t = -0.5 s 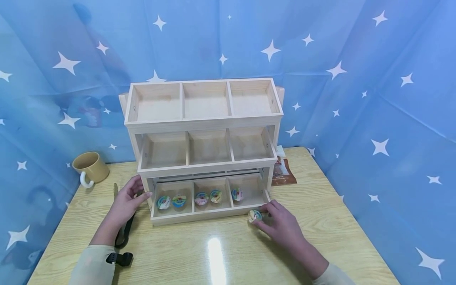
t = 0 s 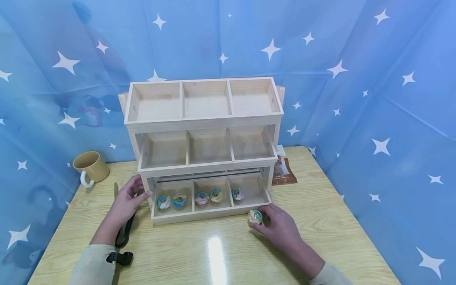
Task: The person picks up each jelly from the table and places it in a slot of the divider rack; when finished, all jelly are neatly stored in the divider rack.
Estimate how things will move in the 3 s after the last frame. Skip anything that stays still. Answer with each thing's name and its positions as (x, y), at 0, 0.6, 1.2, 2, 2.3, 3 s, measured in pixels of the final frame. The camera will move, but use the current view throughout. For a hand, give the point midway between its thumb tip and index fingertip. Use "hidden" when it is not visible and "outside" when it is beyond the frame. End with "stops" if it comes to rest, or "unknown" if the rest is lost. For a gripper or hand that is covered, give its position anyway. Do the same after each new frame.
yellow and blue swirled jelly cup: (254, 217) (256, 217) (255, 201) (251, 191) stops
right hand: (259, 219) (260, 220) (260, 203) (257, 192) stops

